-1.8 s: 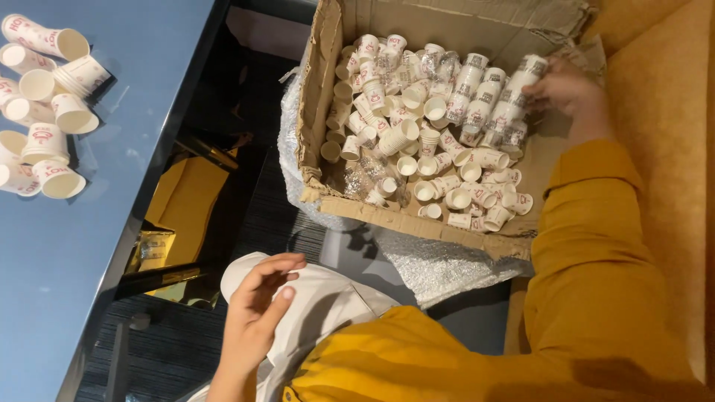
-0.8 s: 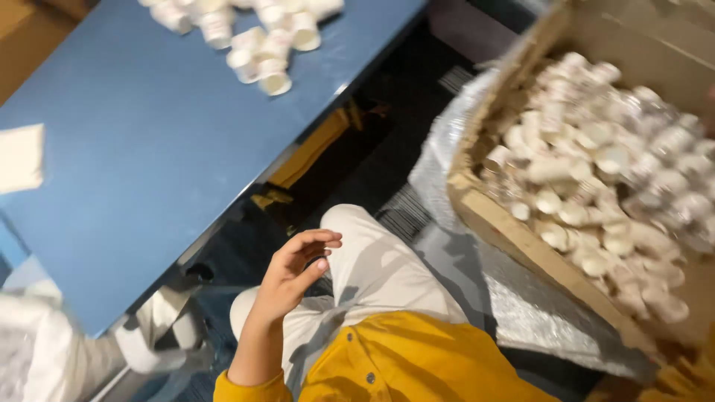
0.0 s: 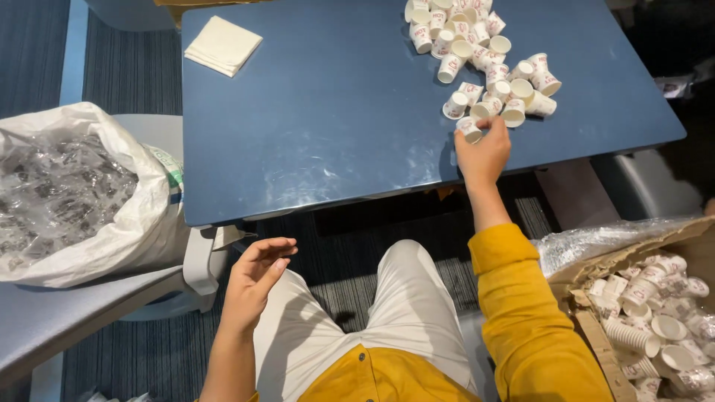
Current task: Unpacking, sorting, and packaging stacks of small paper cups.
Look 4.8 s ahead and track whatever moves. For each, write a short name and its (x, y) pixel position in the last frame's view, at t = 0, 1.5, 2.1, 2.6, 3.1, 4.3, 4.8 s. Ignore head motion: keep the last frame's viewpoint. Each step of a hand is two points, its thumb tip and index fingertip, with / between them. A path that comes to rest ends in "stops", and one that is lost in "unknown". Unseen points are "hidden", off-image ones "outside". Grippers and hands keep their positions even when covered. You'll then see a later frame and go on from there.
small white paper cup: (469, 130) (328, 155) (328, 162) (328, 162) (328, 162) (328, 162) hidden
small white paper cup: (456, 106) (456, 106) (460, 118) (395, 122) (365, 125) (329, 155) (330, 156)
left hand: (286, 260)/(288, 241) (320, 165)/(325, 132) (310, 171)/(311, 131) (309, 169)/(311, 133) (312, 167)/(313, 133) (315, 163)/(323, 134) (327, 155)/(324, 136)
right hand: (452, 130)/(475, 125) (333, 165)/(328, 141) (447, 124)/(458, 104) (393, 134)/(401, 113) (362, 136)/(373, 118) (336, 161)/(330, 142) (352, 159)/(333, 138)

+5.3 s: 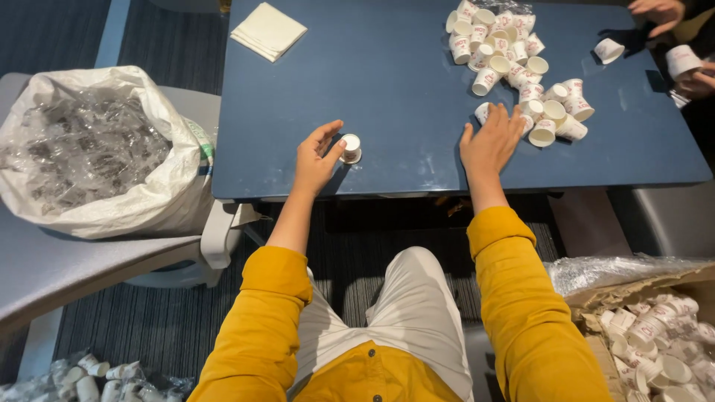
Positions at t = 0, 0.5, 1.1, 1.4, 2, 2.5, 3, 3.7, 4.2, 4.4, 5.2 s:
small white paper cup: (485, 113) (371, 121) (341, 133) (342, 131) (335, 141) (340, 148) stops
small white paper cup: hidden hidden hidden hidden (513, 121) (513, 121) (500, 125) (418, 124) (408, 115) (409, 120) (324, 125)
small white paper cup: hidden hidden hidden hidden hidden hidden hidden (430, 131) (425, 127) (425, 132) (461, 124)
left hand: (343, 140)/(338, 120) (339, 137)/(337, 119) (340, 139)/(338, 121) (339, 137)/(337, 121) (335, 141)/(341, 133) (328, 144)/(332, 127) (321, 136)/(322, 121) (417, 126)/(402, 108) (398, 112)/(395, 106) (395, 115)/(396, 111) (325, 125)/(316, 111)
right hand: (470, 125)/(492, 103) (371, 130)/(385, 105) (347, 143)/(352, 115) (348, 141)/(350, 113) (343, 152)/(339, 130) (373, 141)/(377, 114) (501, 126)/(505, 114) (421, 122)/(431, 120) (426, 130)/(431, 133) (418, 137)/(427, 138) (447, 131)/(468, 107)

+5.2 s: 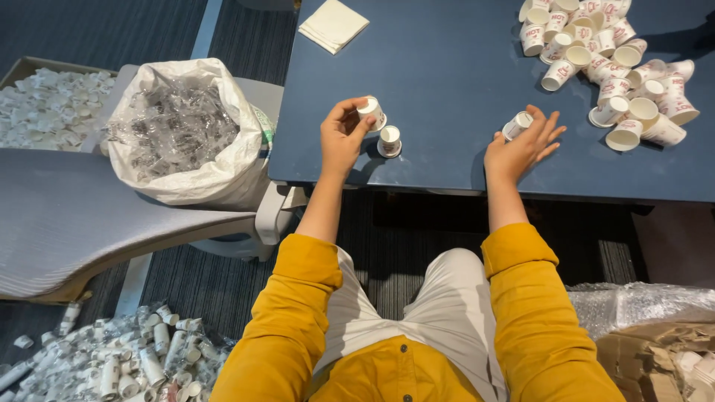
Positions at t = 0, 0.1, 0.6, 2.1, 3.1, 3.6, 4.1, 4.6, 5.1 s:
small white paper cup: (371, 113) (362, 114) (374, 132) (378, 129) (388, 134) (385, 138) (385, 136) (383, 142) (383, 142)
small white paper cup: (516, 126) (518, 122) (503, 129) stops
left hand: (375, 115)/(368, 101) (367, 118)/(360, 103) (380, 136)/(374, 114) (382, 134)/(378, 119) (393, 154)/(384, 113) (390, 155)/(378, 113) (387, 140)/(386, 117) (378, 137)/(376, 116) (398, 138)/(394, 123)
right hand: (502, 134)/(529, 110) (502, 128)/(525, 106) (387, 148)/(390, 122) (373, 159)/(390, 111) (398, 137)/(390, 121) (396, 139)/(389, 125) (394, 141)/(389, 129) (411, 134)/(416, 115) (489, 134)/(511, 114)

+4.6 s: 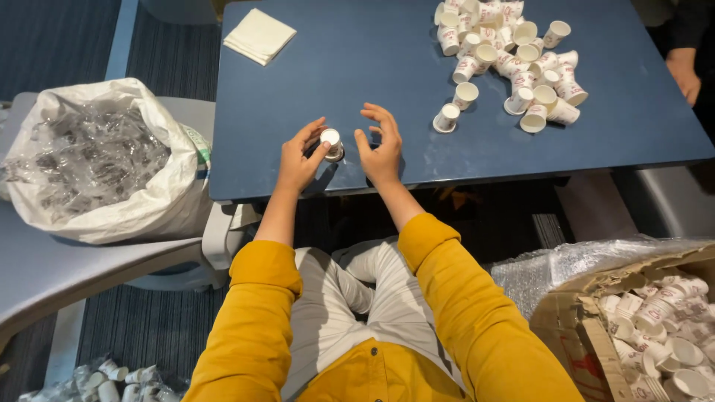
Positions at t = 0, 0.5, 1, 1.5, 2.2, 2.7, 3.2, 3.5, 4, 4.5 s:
small white paper cup: (446, 117) (445, 121) (449, 120) (438, 130) (365, 128) (328, 130) (329, 143) (327, 148) stops
small white paper cup: hidden hidden hidden (476, 114) (439, 136) (439, 136) (439, 136) (439, 136) (427, 127) (330, 129)
left hand: (329, 142)/(324, 121) (348, 141)/(342, 127) (447, 137)/(437, 120) (439, 144)/(431, 129) (370, 139)/(365, 111) (333, 138)/(330, 115) (331, 151)/(330, 128) (330, 157)/(327, 126) (316, 151)/(307, 125) (328, 137)/(326, 119)
right hand: (361, 136)/(363, 117) (436, 127)/(453, 105) (449, 122)/(457, 107) (472, 115)/(489, 102) (392, 125)/(388, 105) (346, 131)/(345, 112) (343, 145)/(340, 130) (356, 148)/(353, 125) (416, 135)/(427, 110) (333, 136)/(332, 110)

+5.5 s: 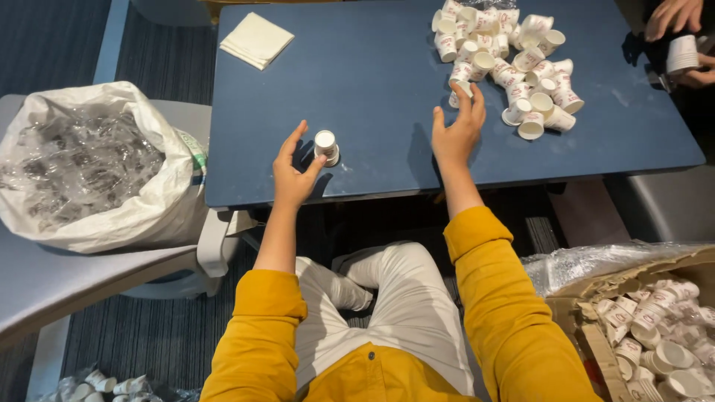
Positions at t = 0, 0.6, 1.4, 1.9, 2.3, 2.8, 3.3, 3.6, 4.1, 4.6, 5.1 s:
small white paper cup: (459, 94) (433, 115) (327, 138) (329, 147) (331, 153) (331, 153) (331, 153) (331, 153) (331, 153) (331, 153) hidden
small white paper cup: (531, 125) (531, 125) (531, 125) (531, 125) (531, 125) (543, 127) (464, 125) (347, 126) (330, 134) (330, 143) (333, 147)
left hand: (324, 156)/(303, 122) (327, 155)/(313, 135) (327, 138)/(330, 120) (327, 148)/(329, 131) (324, 157)/(318, 125) (329, 157)/(314, 128) (328, 152)/(316, 130) (329, 151)/(326, 131) (331, 151)/(324, 128) (329, 150)/(323, 132) (332, 162)/(324, 136)
right hand: (434, 109)/(449, 83) (438, 120)/(432, 124) (341, 140)/(335, 116) (340, 148)/(333, 129) (352, 153)/(351, 126) (530, 123)/(556, 120) (463, 130)/(488, 114) (350, 133)/(360, 114) (339, 143)/(344, 124) (340, 148)/(337, 130) (343, 155)/(340, 134)

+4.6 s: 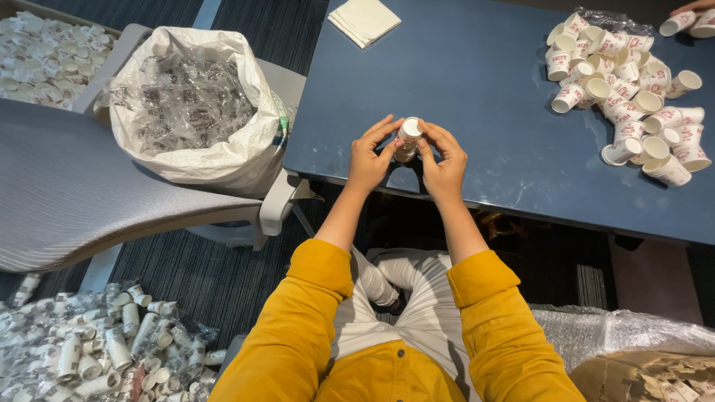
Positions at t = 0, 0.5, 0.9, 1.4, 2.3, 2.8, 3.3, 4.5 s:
small white paper cup: (621, 152) (621, 152) (620, 148) (584, 145) (521, 150) (493, 175) (456, 126) (414, 132)
small white paper cup: hidden hidden hidden (570, 146) (574, 148) (597, 145) (586, 139) (586, 139)
left hand: (403, 139)/(403, 120) (401, 152)/(401, 124) (404, 157)/(399, 123) (406, 156)/(398, 121) (511, 152)/(509, 154) (476, 178)/(483, 181) (419, 144)/(416, 134) (405, 137)/(411, 116)
right hand: (416, 139)/(419, 121) (417, 147)/(420, 126) (597, 150)/(634, 136) (571, 142)/(588, 142) (566, 146)/(578, 144) (559, 149)/(577, 145) (455, 131)/(462, 116) (419, 135)/(415, 120)

